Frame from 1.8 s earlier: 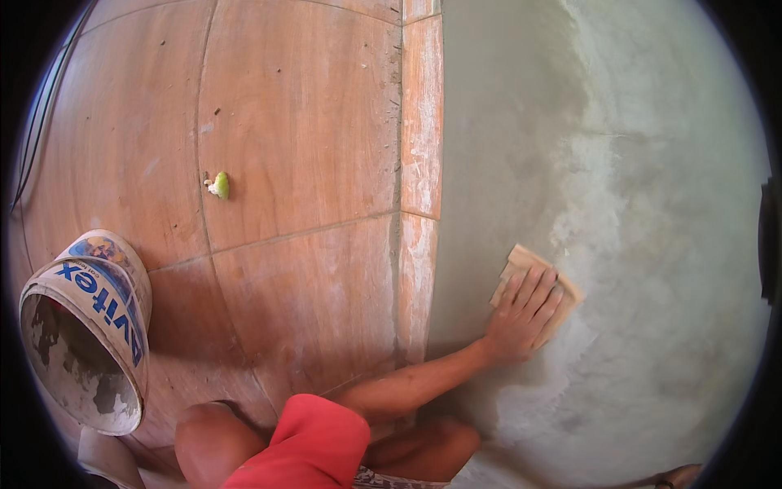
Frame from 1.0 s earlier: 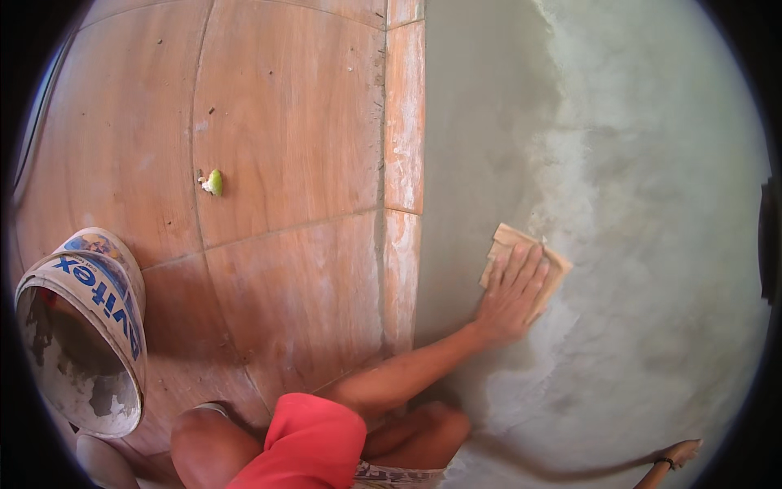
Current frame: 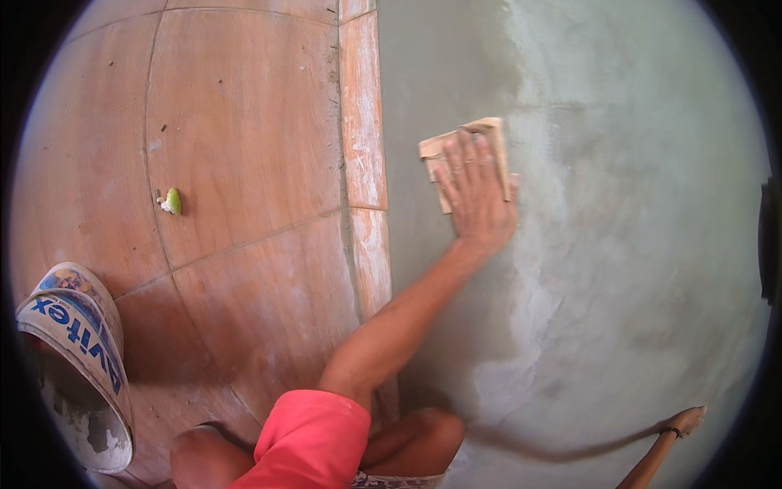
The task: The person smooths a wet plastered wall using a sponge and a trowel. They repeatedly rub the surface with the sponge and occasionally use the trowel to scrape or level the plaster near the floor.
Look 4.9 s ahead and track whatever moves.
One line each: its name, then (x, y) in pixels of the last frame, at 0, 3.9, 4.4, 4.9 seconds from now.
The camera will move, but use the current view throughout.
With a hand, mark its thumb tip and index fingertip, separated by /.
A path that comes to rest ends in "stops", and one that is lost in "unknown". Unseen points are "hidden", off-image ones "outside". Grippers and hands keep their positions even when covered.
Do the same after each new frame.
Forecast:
tan folded sponge pad: (467, 165) (424, 233) (511, 314) (499, 360)
left hand: (514, 179)/(478, 139) (464, 272)/(441, 236) (521, 338)/(519, 304) (507, 370)/(511, 345)

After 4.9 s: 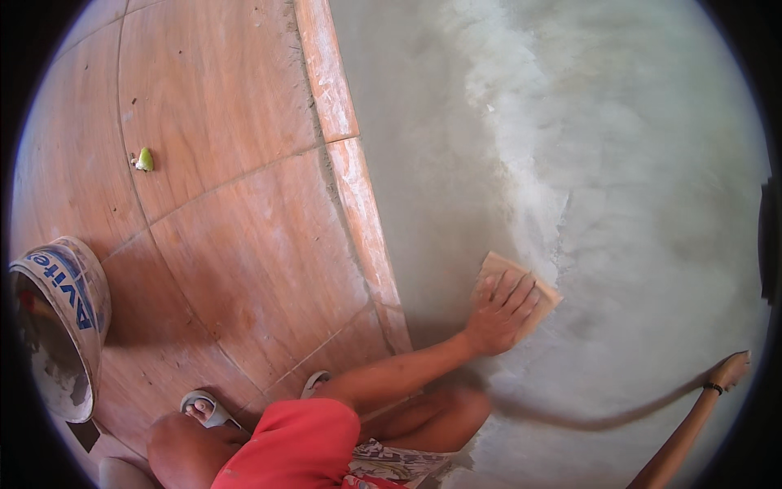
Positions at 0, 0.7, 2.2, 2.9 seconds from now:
tan folded sponge pad: (514, 297) (555, 242) (468, 191) (563, 162)
left hand: (525, 310)/(526, 276) (568, 284)/(567, 248) (505, 211)/(495, 168) (577, 191)/(586, 133)

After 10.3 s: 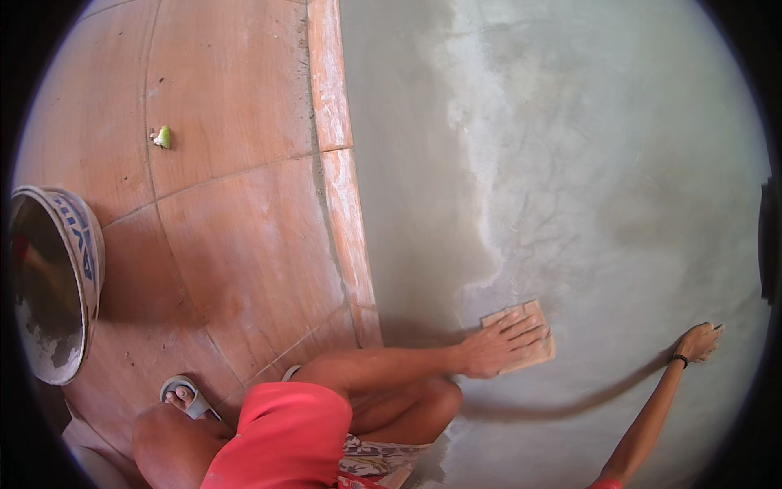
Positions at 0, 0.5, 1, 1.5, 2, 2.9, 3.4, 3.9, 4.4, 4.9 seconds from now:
tan folded sponge pad: (518, 336) (514, 361) (502, 350) (493, 360) (456, 341) (460, 347) (456, 343) (428, 331) (427, 340) (429, 328)
left hand: (506, 362)/(538, 342) (511, 397)/(533, 358) (501, 387)/(522, 344) (491, 395)/(511, 356) (461, 370)/(472, 334) (463, 376)/(475, 340) (457, 372)/(466, 335) (436, 359)/(441, 323) (433, 366)/(438, 332) (437, 355)/(441, 316)
right hand: (712, 326)/(724, 327) (524, 251)/(530, 214) (553, 247)/(555, 209) (528, 187)/(530, 149) (460, 154)/(465, 116) (486, 226)/(493, 188) (456, 169)/(461, 134) (376, 228)/(368, 198) (391, 235)/(380, 206) (448, 156)/(449, 119)

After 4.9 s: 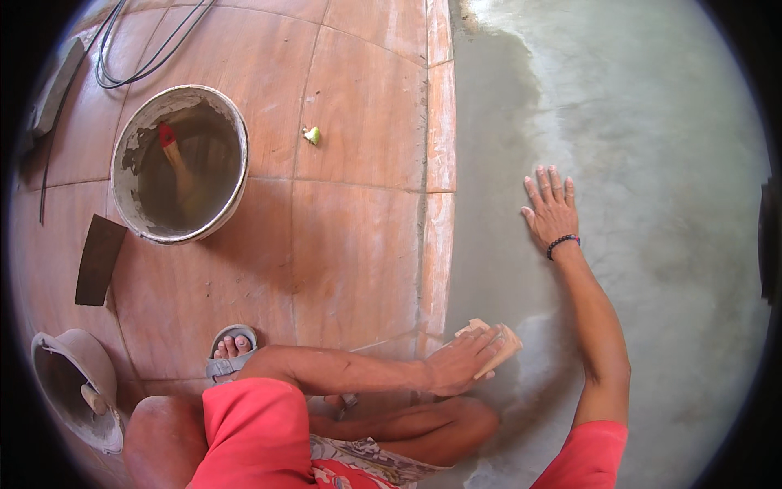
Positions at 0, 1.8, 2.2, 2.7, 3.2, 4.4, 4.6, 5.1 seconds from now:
tan folded sponge pad: (487, 347) (429, 399) (497, 380) (488, 392) (449, 347) (462, 276) (492, 226) (526, 237)
left hand: (489, 374)/(500, 339) (444, 405)/(423, 394) (511, 388)/(494, 367) (499, 391)/(479, 374) (477, 343)/(455, 331) (485, 278)/(461, 263) (520, 237)/(496, 214) (543, 249)/(528, 219)
right hand: (526, 208)/(529, 179) (650, 467)/(672, 456) (644, 467)/(670, 452) (653, 465)/(677, 451) (646, 466)/(669, 448) unknown

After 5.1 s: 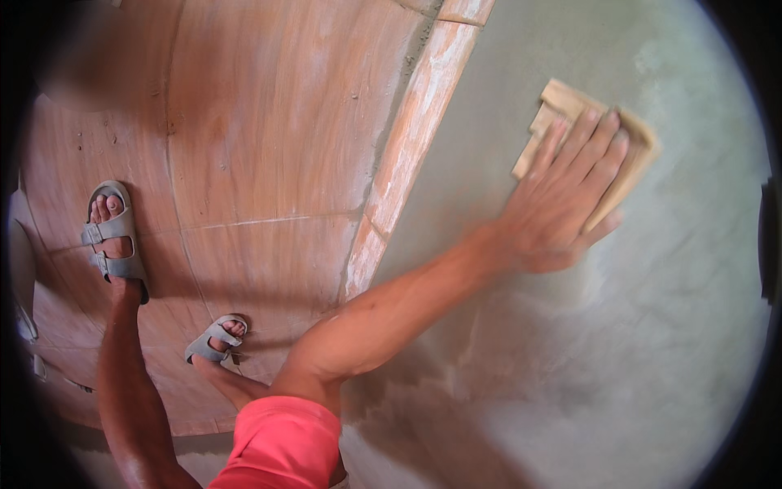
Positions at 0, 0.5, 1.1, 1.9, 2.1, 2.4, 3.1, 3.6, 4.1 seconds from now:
tan folded sponge pad: (585, 153) (571, 146) (472, 313) (394, 376) (451, 346) (392, 366) (456, 353) (449, 336) (454, 330)
left hand: (606, 194)/(601, 124) (581, 170)/(572, 102) (484, 358)/(488, 311) (420, 384)/(399, 362) (472, 378)/(454, 343) (428, 380)/(409, 355) (471, 372)/(459, 336) (463, 354)/(453, 314) (469, 361)/(466, 323)

